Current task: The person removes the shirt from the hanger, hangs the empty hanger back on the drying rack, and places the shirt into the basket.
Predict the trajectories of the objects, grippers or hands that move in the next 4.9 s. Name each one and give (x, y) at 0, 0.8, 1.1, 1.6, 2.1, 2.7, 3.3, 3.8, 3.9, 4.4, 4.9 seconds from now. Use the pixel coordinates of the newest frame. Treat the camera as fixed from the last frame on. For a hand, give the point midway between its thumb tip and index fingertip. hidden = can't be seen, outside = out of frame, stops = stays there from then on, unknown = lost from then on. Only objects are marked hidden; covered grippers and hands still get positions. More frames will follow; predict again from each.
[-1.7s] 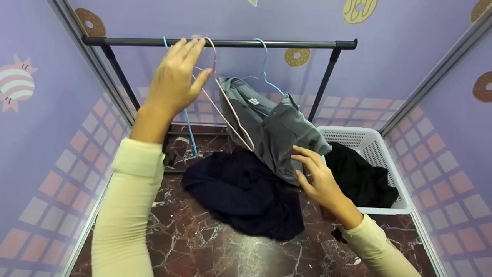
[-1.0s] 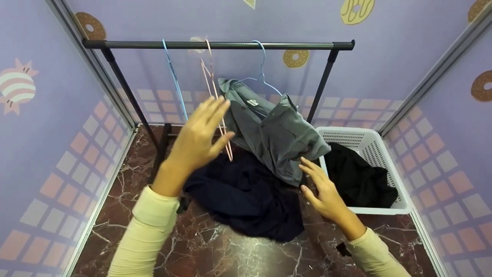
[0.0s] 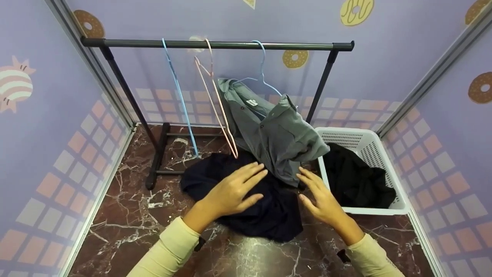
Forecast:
left hand: (261, 180) (241, 178) (225, 170) (205, 162) (210, 158) (230, 160) (239, 164) (248, 176) (248, 176) (245, 173) (233, 158)
right hand: (296, 181) (274, 197) (270, 199) (270, 199) (274, 193) (269, 190) (263, 181) (258, 179) (257, 179) (258, 178) (253, 195)

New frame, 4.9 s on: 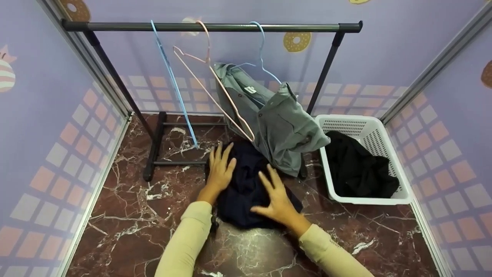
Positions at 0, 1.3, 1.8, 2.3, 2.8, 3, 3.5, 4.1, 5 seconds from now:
navy blue garment: (248, 185) (255, 190) (258, 193) (259, 194) (260, 196) (262, 197) (268, 199) (279, 178) (337, 160)
left hand: (232, 149) (239, 151) (233, 166) (237, 168) (242, 166) (245, 167) (255, 169) (269, 164) (330, 152)
right hand: (254, 186) (278, 188) (284, 181) (277, 178) (269, 171) (268, 169) (271, 173) (290, 168) (356, 156)

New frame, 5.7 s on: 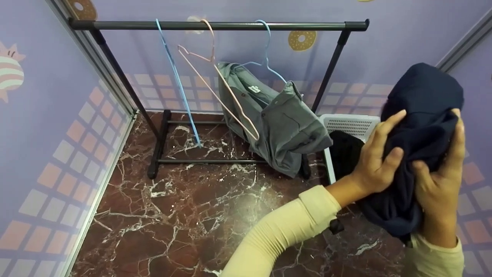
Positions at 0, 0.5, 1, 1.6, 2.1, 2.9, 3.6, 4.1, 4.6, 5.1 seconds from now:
navy blue garment: (415, 148) (377, 152) (356, 170) (356, 169) (363, 165) (366, 160) stops
left hand: (397, 127) (368, 123) (346, 142) (326, 155) (298, 164) (269, 163) (246, 161) (241, 160) (237, 160) (237, 163)
right hand: (432, 139) (391, 125) (363, 136) (357, 154) (325, 186) (344, 158) (342, 151) (337, 160) (334, 143) (331, 139)

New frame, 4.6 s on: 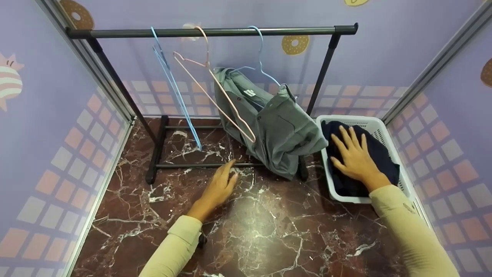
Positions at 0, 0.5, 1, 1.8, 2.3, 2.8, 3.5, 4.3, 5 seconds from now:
navy blue garment: (360, 160) (359, 162) (359, 164) (355, 162) (353, 162) (352, 162) (354, 168) stops
left hand: (234, 163) (234, 166) (234, 165) (233, 162) (232, 163) (231, 162) (232, 159) (240, 150) (243, 120)
right hand: (329, 144) (327, 140) (325, 151) (351, 140) (354, 154) (355, 153) (351, 141) (329, 127) (304, 105)

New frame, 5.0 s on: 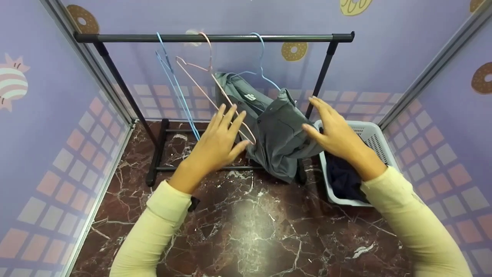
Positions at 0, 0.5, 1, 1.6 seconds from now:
left hand: (244, 123) (244, 110) (242, 110) (239, 108)
right hand: (303, 109) (285, 95) (282, 100) (279, 105)

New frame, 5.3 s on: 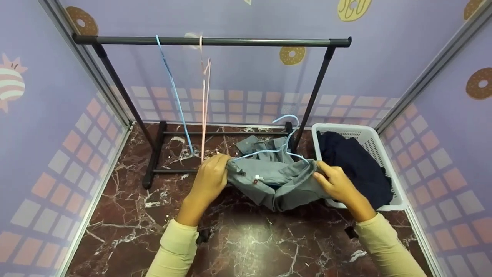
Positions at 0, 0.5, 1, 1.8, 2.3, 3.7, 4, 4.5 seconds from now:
grey-green collared shirt: (274, 181) (272, 186) (271, 187) (275, 184) (276, 184) (268, 179) (267, 177) (262, 173)
light blue hanger: (283, 152) (279, 161) (281, 161) (282, 158) (280, 158) (270, 144) (262, 141) (250, 134)
left hand: (225, 160) (223, 168) (227, 169) (260, 156) (266, 155) (252, 141) (245, 138) (234, 134)
right hand: (309, 168) (306, 173) (308, 174) (307, 170) (307, 166) (310, 159) (317, 155) (320, 160)

